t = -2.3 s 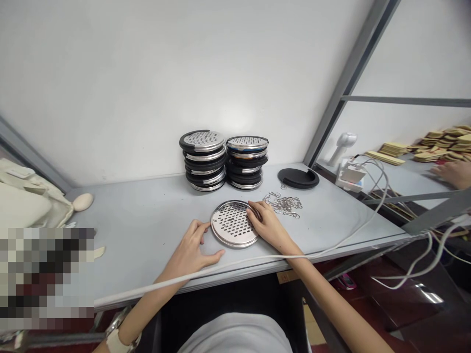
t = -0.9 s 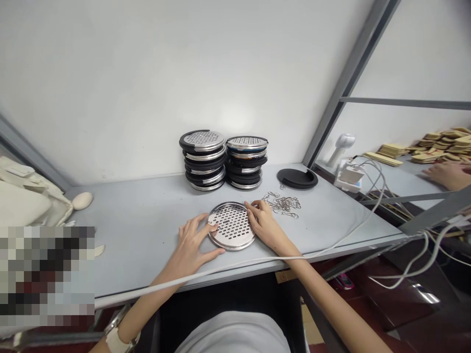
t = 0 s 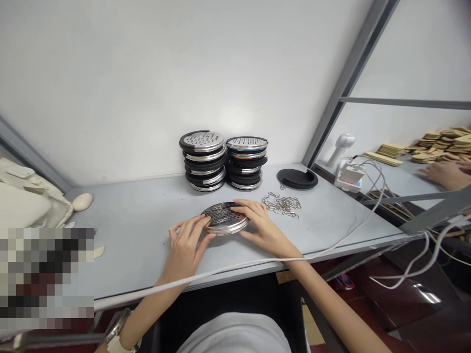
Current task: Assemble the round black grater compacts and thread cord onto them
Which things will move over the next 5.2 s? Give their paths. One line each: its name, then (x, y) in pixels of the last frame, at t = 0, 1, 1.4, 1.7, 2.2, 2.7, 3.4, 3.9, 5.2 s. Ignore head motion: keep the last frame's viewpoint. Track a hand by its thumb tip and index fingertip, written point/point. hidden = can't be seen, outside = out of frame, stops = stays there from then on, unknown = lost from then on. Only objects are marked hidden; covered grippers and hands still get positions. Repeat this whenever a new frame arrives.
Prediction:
round perforated metal tin: (224, 218) (218, 220) (216, 219) (212, 218) (189, 207) (206, 227) (206, 230) (213, 230) (212, 226)
round black plastic holder: (297, 177) (297, 177) (294, 177) (305, 164) (231, 221) (228, 230) (228, 225) (226, 226) (224, 222)
left hand: (211, 234)/(212, 220) (195, 230)/(206, 223) (189, 230)/(200, 222) (187, 229)/(197, 221) (167, 221)/(174, 212) (185, 241)/(197, 237) (188, 254)/(189, 217) (202, 249)/(195, 213) (212, 247)/(198, 226)
right hand: (237, 231)/(231, 210) (283, 186)/(283, 169) (299, 181)/(294, 183) (305, 176)/(299, 175) (273, 241)/(245, 234) (245, 249)/(236, 246) (245, 244)/(242, 211) (241, 245)/(239, 210) (268, 209)/(265, 193)

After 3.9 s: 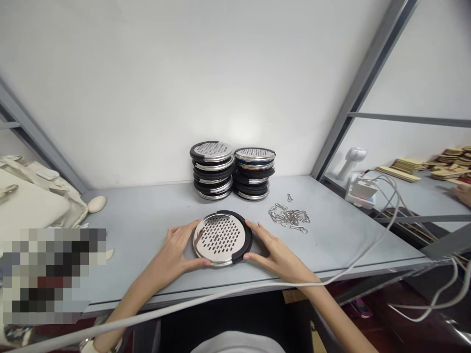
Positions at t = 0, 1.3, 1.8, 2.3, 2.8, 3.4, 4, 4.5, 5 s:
round perforated metal tin: (219, 239) (218, 235) (210, 231) (210, 228) (206, 225) (209, 234) (212, 243) (211, 247) (212, 247)
round black plastic holder: (233, 236) (232, 232) (223, 226) (224, 223) (219, 221) (200, 232) (212, 234) stops
small metal hook clip: hidden hidden hidden (307, 218) (308, 216) (294, 211) (248, 241) stops
left hand: (207, 258)/(202, 221) (217, 257)/(205, 234) (210, 250)/(201, 238) (225, 251)/(233, 236) (219, 242)/(227, 227) (196, 199)/(198, 201) (197, 211)/(199, 211) (187, 237)/(190, 230) (199, 269)/(203, 242)
right hand: (247, 257)/(245, 221) (276, 221)/(273, 204) (307, 217)/(304, 214) (308, 216)/(309, 217) (311, 213)/(311, 215) (297, 208)/(298, 210) (247, 231)/(251, 242) (246, 239)/(244, 240) (248, 239)/(240, 242)

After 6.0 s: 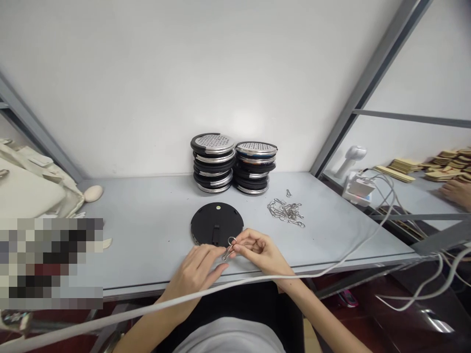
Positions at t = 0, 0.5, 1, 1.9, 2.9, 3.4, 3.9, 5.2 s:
round perforated metal tin: (217, 233) (217, 233) (217, 233) (217, 233) (208, 225) (204, 221) (204, 225) (211, 231)
round black plastic holder: (217, 226) (217, 226) (217, 226) (217, 226) (221, 223) (201, 219) (203, 220) (210, 224)
small metal hook clip: (229, 246) (227, 255) (227, 254) (224, 266) (223, 250) (231, 227) (230, 222) (234, 224)
left hand: (222, 266)/(227, 252) (222, 267)/(225, 255) (222, 265)/(222, 260) (220, 263)/(225, 261) (218, 254)/(231, 208) (222, 237)/(203, 205) (196, 250)/(202, 209) (207, 253)/(203, 233)
right hand: (235, 247)/(234, 244) (234, 249)/(231, 244) (234, 249)/(232, 248) (226, 274)/(227, 274) (228, 255)/(228, 255) (230, 229)/(234, 238) (232, 226)/(234, 234) (237, 224)/(238, 235)

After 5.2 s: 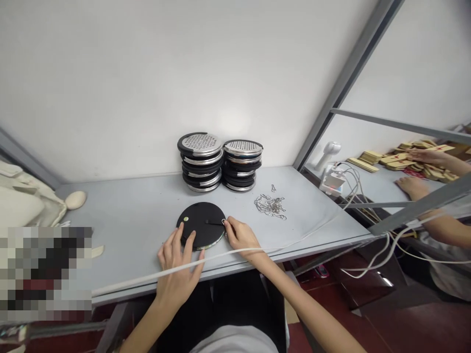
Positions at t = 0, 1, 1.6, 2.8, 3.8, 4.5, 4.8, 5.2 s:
round perforated metal tin: (202, 231) (202, 238) (199, 242) (202, 246) stops
round black plastic holder: (201, 226) (200, 234) (196, 239) (200, 243) stops
left hand: (200, 252)/(195, 234) (206, 260)/(215, 244) (215, 250)/(220, 248) (212, 259)/(201, 226) (209, 260)/(206, 233) (210, 261)/(207, 234) (209, 261)/(207, 234) (208, 267)/(209, 234)

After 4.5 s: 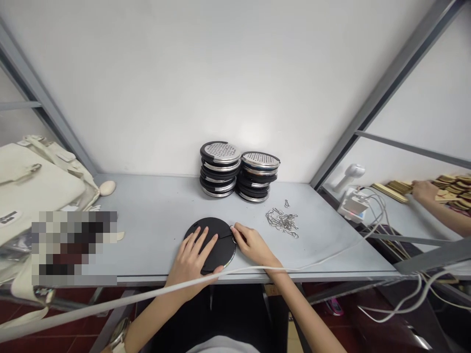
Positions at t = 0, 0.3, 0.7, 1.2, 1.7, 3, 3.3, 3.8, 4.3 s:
left hand: (217, 263)/(218, 236) (216, 263)/(218, 236) (215, 269)/(220, 236) (215, 270)/(221, 238) (216, 270)/(221, 238) (220, 269)/(220, 238) stops

